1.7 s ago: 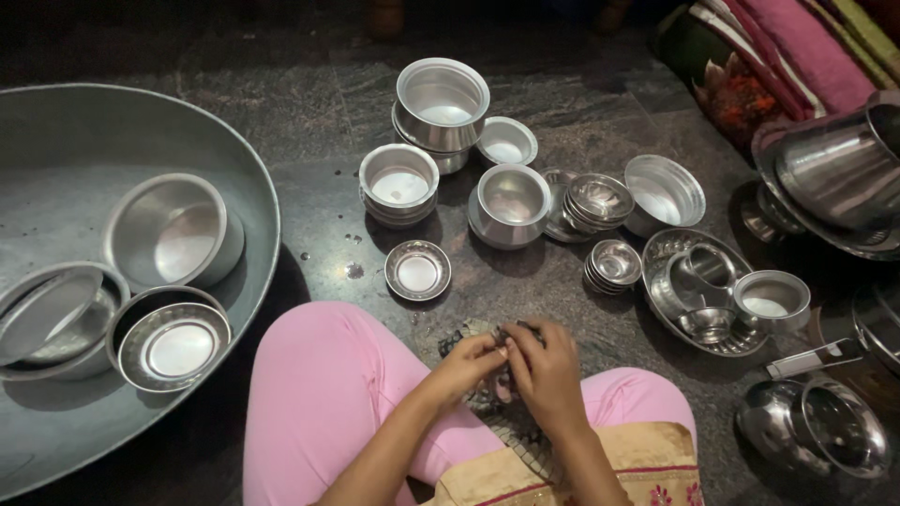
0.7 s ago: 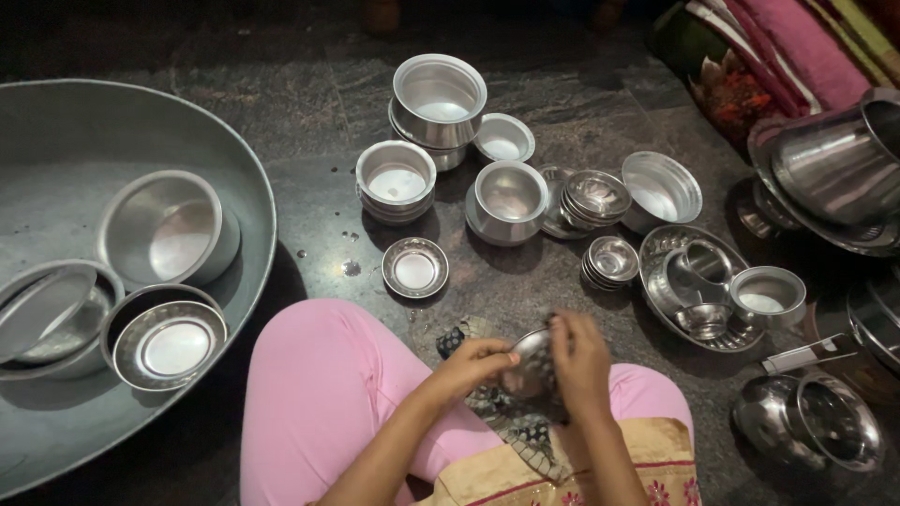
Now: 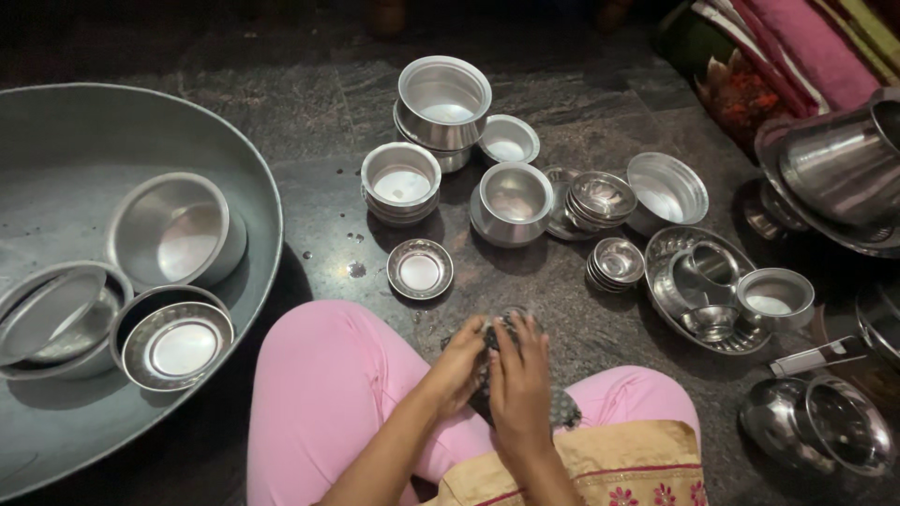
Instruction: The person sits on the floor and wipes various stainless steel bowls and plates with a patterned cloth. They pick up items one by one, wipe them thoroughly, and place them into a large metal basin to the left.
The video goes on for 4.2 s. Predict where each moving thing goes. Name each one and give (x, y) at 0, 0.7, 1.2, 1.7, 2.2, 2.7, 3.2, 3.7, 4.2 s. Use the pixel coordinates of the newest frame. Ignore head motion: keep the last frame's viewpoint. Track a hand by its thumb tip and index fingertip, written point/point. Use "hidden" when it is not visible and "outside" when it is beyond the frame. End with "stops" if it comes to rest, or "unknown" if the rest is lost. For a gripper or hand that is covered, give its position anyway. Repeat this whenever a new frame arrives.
dark patterned cloth: (517, 377) (502, 379) (494, 385) (491, 379) (493, 379) (510, 386) (513, 345) (492, 372) (491, 381)
small steel plate: (495, 351) (252, 236) (182, 338) stops
small steel plate: (419, 268) (419, 268) (419, 268) (419, 268) (438, 266) (467, 271) (509, 329) (508, 334) (514, 344)
left hand: (487, 328)/(498, 317) (261, 253)/(251, 248) (356, 219)/(351, 213) (401, 270)/(387, 262) (401, 274)/(382, 263) (437, 259)/(423, 250) (480, 311)/(494, 299) (482, 312)/(494, 306) (487, 318)/(499, 311)
right hand: (494, 357)/(497, 323) (507, 365)/(507, 360) (499, 369)/(498, 367) (493, 373)/(495, 367) (494, 374)/(495, 370) (537, 393)/(537, 365) (517, 345)/(540, 328) (522, 400)/(502, 368) (507, 398)/(493, 372)

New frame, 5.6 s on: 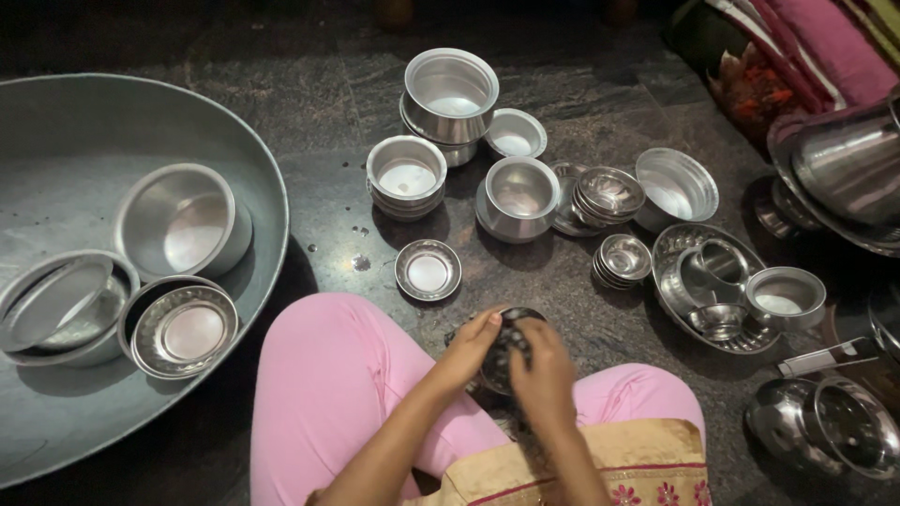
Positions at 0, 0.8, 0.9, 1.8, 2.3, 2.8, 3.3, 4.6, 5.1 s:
dark patterned cloth: (506, 351) (508, 364) (490, 380) (498, 357) (525, 379) (524, 377) (518, 397) (520, 389) (502, 385)
small steel plate: (512, 344) (511, 338) (503, 336) (512, 335) (508, 350) (513, 348) (524, 359) (534, 354) (221, 230)
left hand: (495, 315)/(510, 311) (494, 313)/(503, 304) (481, 312)/(489, 305) (486, 329)/(495, 323) (489, 322)/(496, 326) (496, 321)/(504, 328) (518, 356)/(520, 364) (515, 345)/(527, 348) (234, 249)/(226, 245)
right hand: (519, 348)/(521, 324) (515, 376)/(523, 340) (492, 403)/(498, 362) (494, 352)/(499, 326) (523, 334)/(526, 320) (534, 334)/(543, 318) (553, 319)/(548, 313) (577, 328)/(562, 324) (517, 367)/(526, 359)

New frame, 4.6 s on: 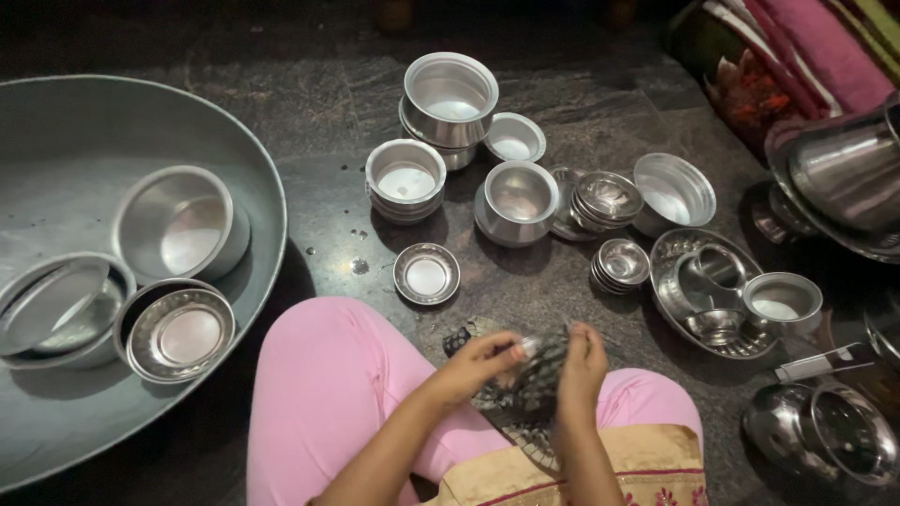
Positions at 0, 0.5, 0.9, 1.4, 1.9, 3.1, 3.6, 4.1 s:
dark patterned cloth: (523, 391) (505, 387) (493, 387) (497, 381) (499, 381) (532, 355) stops
small steel plate: (537, 357) (228, 230) (191, 334) stops
small steel plate: (426, 274) (426, 274) (426, 274) (426, 274) (451, 264) (515, 347) (512, 352) (516, 355)
left hand: (519, 347)/(530, 350) (242, 248)/(234, 245) (286, 254)/(268, 242) (423, 287)/(396, 276) (432, 288)/(411, 275) (490, 312)/(511, 306) (492, 314)/(511, 309) (497, 316)/(517, 313)
right hand: (580, 330)/(566, 327) (520, 369)/(529, 361) (503, 377)/(508, 367) (494, 381)/(499, 374) (496, 377)/(501, 370) (534, 352)/(537, 326) (537, 354)/(542, 339) (540, 363)/(540, 338)

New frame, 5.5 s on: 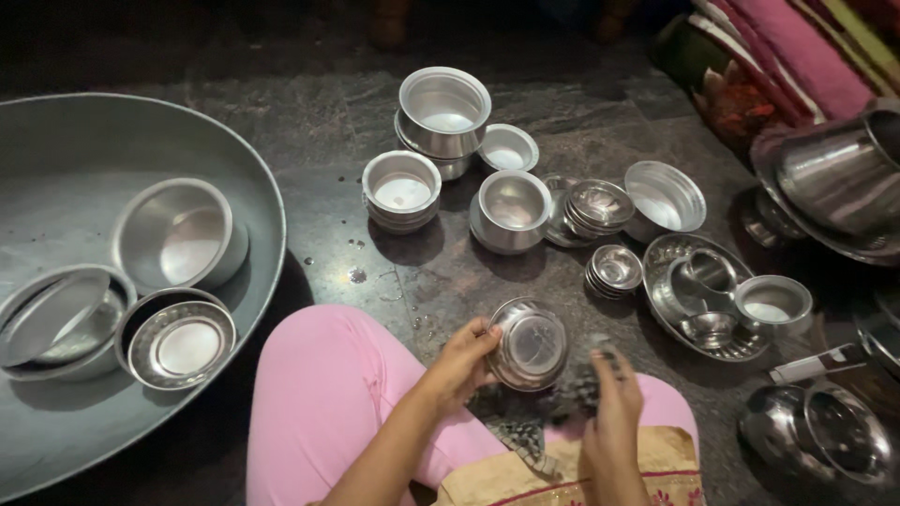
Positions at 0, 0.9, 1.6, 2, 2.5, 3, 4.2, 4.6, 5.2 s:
dark patterned cloth: (570, 401) (494, 384) (513, 396) (506, 400) (517, 400) (520, 396) (506, 380) (505, 355) (528, 376)
small steel plate: (527, 344) (510, 339) (524, 351) (519, 355) (534, 352) (534, 351) (180, 347) stops
small aluminium pot: (401, 187) (401, 187) (401, 187) (401, 187) (401, 187) (401, 187) (401, 187) (415, 170) (493, 290)
left hand: (496, 328)/(499, 334) (477, 319)/(484, 319) (515, 362)/(524, 357) (518, 359)/(524, 358) (520, 363)/(531, 361) (521, 362)/(528, 365) (216, 321)/(190, 301) (427, 195)/(421, 183) (481, 278)/(487, 273)
right hand: (594, 352)/(601, 339) (489, 372)/(490, 347) (552, 330)/(546, 323) (538, 338)/(534, 332) (563, 331)/(556, 326) (573, 323)/(565, 317) (527, 330)/(519, 333) (483, 382)/(498, 346) (527, 357)/(535, 339)

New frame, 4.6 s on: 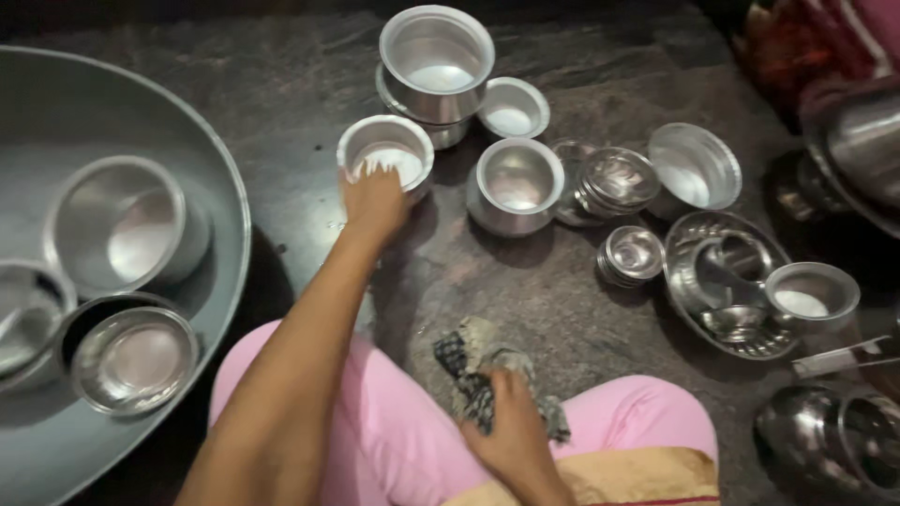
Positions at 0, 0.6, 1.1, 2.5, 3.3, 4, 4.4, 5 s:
dark patterned cloth: (492, 385) (519, 417) (475, 408) (475, 408) (482, 411) (508, 407) (485, 416) (499, 420)
small aluminium pot: (385, 157) (478, 313) (469, 389) (470, 384) (478, 387) (487, 383) (472, 393) (472, 381)
left hand: (399, 192)/(391, 176) (462, 304)/(469, 295) (460, 337)/(481, 350) (448, 324)/(476, 355) (470, 356)/(480, 371) (496, 394)/(487, 397) (457, 332)/(472, 351) (434, 319)/(464, 331)
right hand: (468, 418)/(485, 374) (518, 396)/(527, 371) (467, 414)/(478, 368) (457, 389)/(466, 349) (499, 360)/(498, 333) (533, 352)/(519, 327) (454, 431)/(460, 389) (452, 430)/(453, 380)

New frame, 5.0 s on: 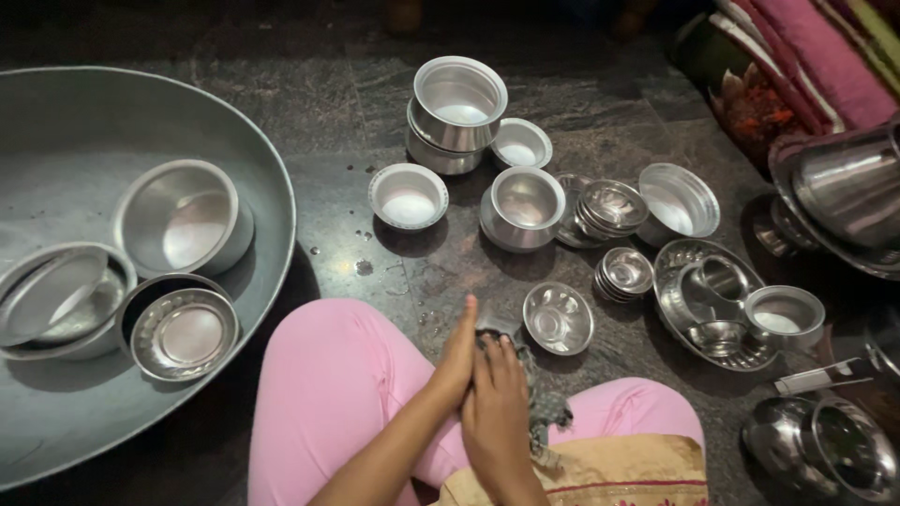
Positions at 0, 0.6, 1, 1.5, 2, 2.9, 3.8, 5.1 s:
dark patterned cloth: (520, 377) (517, 381) (545, 377) (536, 395) (496, 374) (504, 386) (486, 370) (494, 392)
small aluminium pot: (495, 351) (499, 331) (514, 355) (525, 347) (517, 333) (517, 345) (518, 331) (526, 336)
left hand: (464, 299)/(487, 315) (460, 307)/(485, 305) (484, 316)/(505, 326) (492, 317)/(493, 304) (485, 308)/(515, 342) (495, 315)/(518, 325) (479, 307)/(509, 343) (502, 321)/(518, 327)
right hand: (479, 384)/(483, 342) (525, 363)/(538, 338) (573, 343)/(575, 320) (567, 344)/(548, 341) (474, 383)/(496, 341) (496, 407)/(506, 369) (479, 372)/(500, 339) (506, 404)/(515, 369)

